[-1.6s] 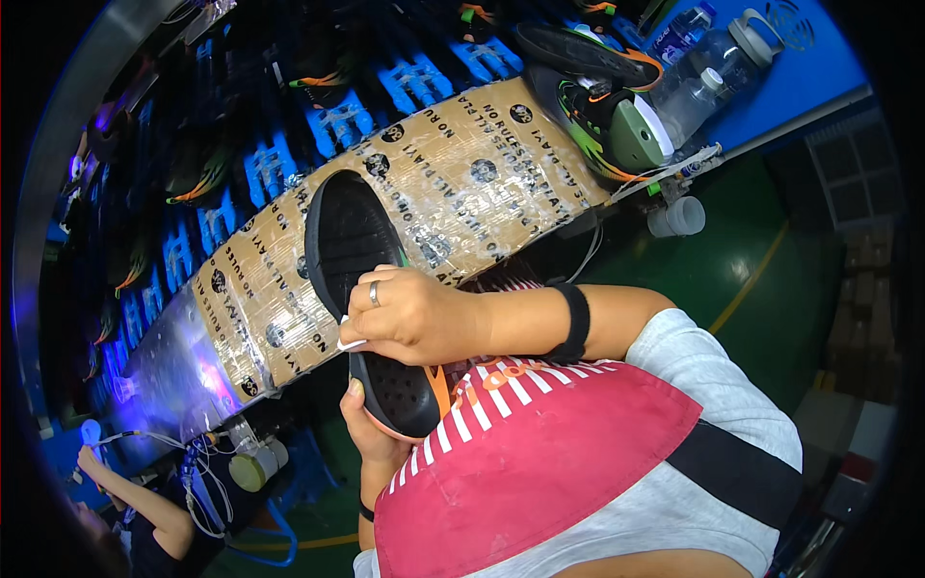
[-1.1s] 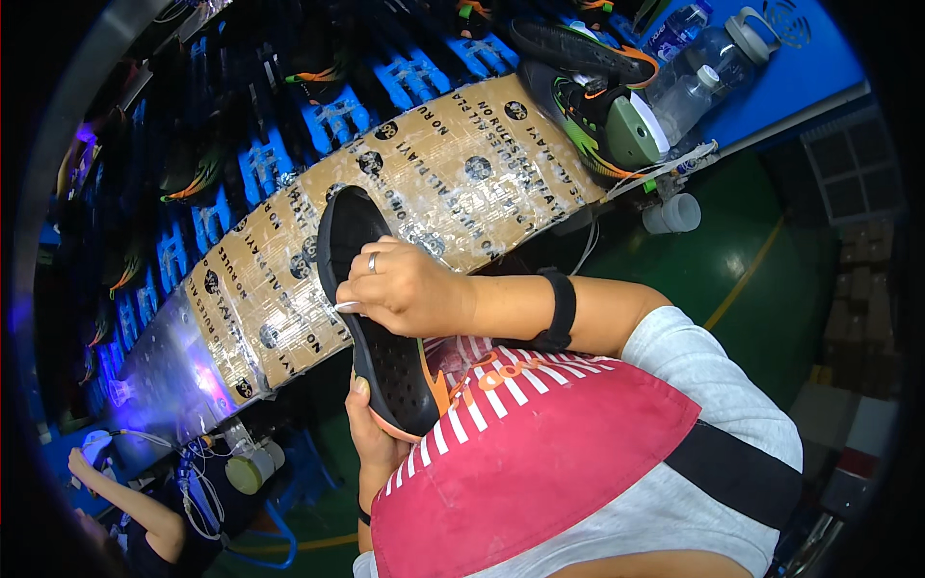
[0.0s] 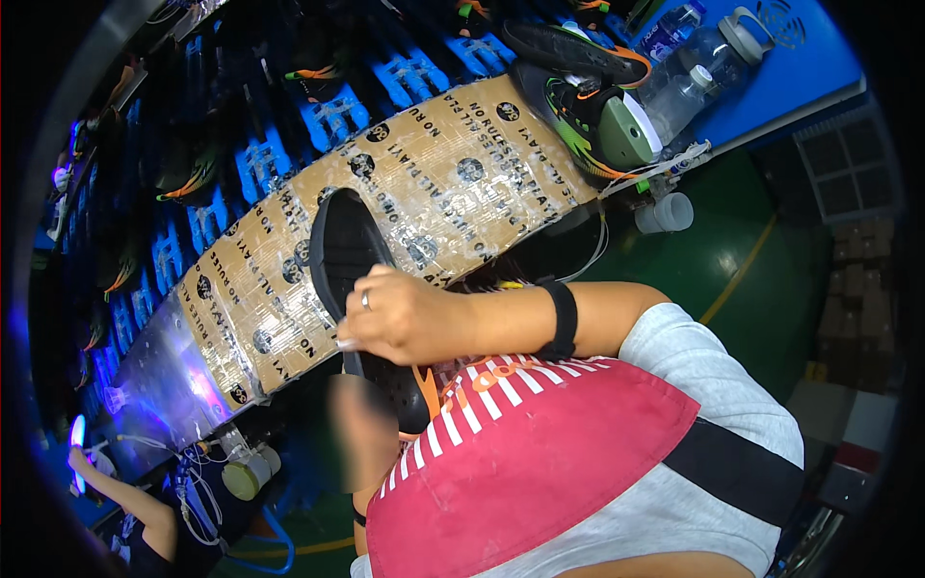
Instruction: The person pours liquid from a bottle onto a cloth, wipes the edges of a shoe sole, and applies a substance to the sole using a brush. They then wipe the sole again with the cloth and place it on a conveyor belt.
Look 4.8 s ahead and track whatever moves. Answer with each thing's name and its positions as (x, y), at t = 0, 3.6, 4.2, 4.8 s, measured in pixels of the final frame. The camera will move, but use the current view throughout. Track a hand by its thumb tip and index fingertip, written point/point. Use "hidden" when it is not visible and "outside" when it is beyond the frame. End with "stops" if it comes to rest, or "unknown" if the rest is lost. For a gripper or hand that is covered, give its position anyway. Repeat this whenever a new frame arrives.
black shoe sole with orange heel: (369, 306) (267, 281) (276, 296) (276, 296)
left hand: (344, 378)/(373, 344) (241, 342)/(256, 318) (225, 387)/(222, 348) (472, 370)/(485, 361)
right hand: (353, 343)/(351, 335) (666, 159)/(654, 153) (532, 293)/(524, 255) (589, 269)/(585, 267)

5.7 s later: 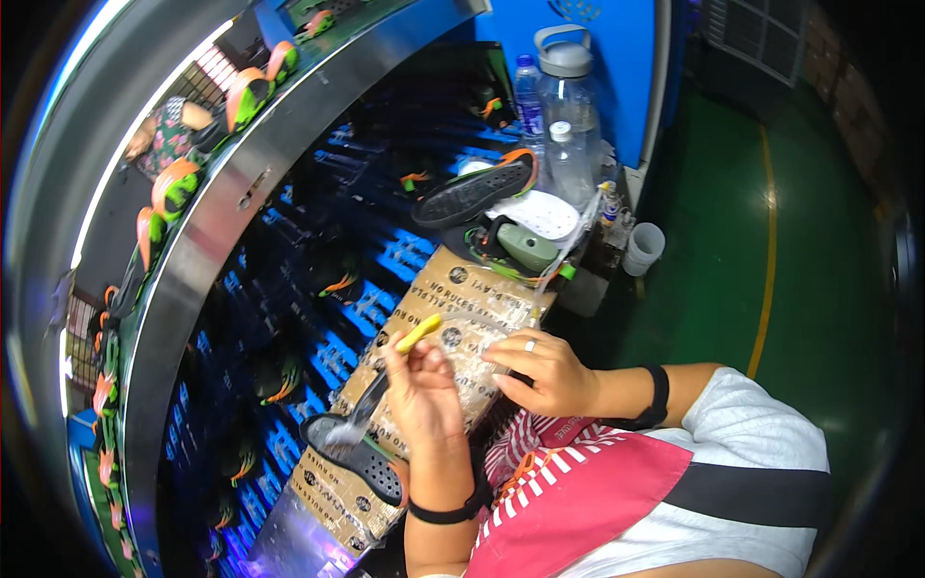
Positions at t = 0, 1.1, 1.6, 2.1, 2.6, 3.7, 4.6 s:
glue brush with yellow end and tube: (379, 384) (489, 326) (542, 233) (528, 249) (546, 230) (489, 244) (440, 339)
black, green and orange sole: (173, 189) (173, 189) (184, 169) (124, 293) hidden hidden hidden
black, green and orange sole: (236, 107) (236, 107) (236, 107) (236, 107) (251, 97) (127, 287) hidden
left hand: (381, 350)/(398, 330) (541, 312)/(566, 325) (208, 163)/(169, 134) (136, 308)/(122, 303) (268, 35)/(247, 15) (129, 215)/(102, 192) (370, 516)/(381, 495)
right hand: (501, 380)/(491, 355) (544, 304)/(522, 267) (611, 216)/(578, 224) (579, 241)/(562, 232) (588, 229)/(571, 220) (527, 156)/(467, 194) (476, 306)/(440, 311)

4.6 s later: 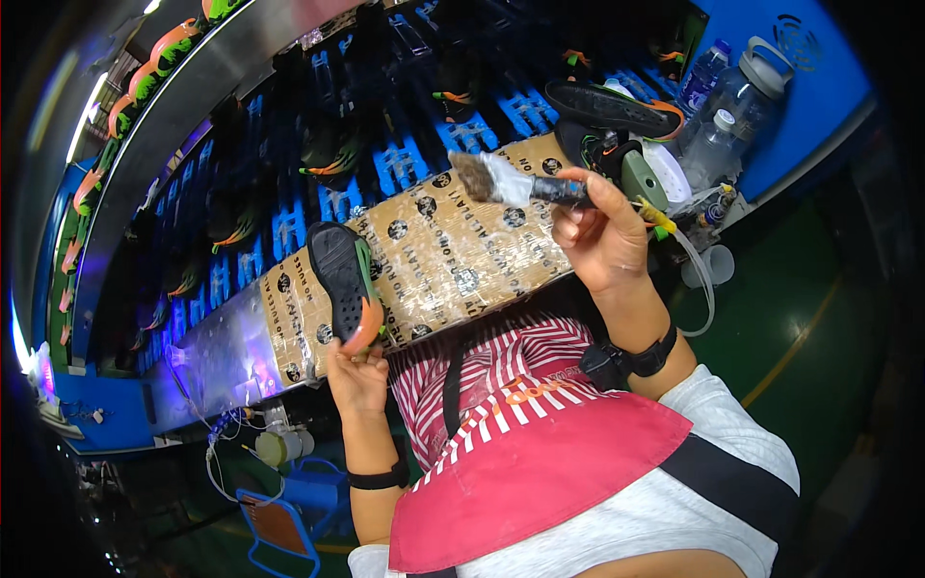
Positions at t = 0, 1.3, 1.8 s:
black shoe sole with orange heel: (345, 286) (350, 318) (359, 320)
glue brush with yellow end and tube: (549, 189) (479, 239) (416, 276)
left hand: (331, 338)/(351, 324) (351, 338)/(395, 302) (362, 336)/(424, 310)
right hand: (602, 184)/(562, 167) (499, 256)/(474, 220) (406, 295)/(382, 263)

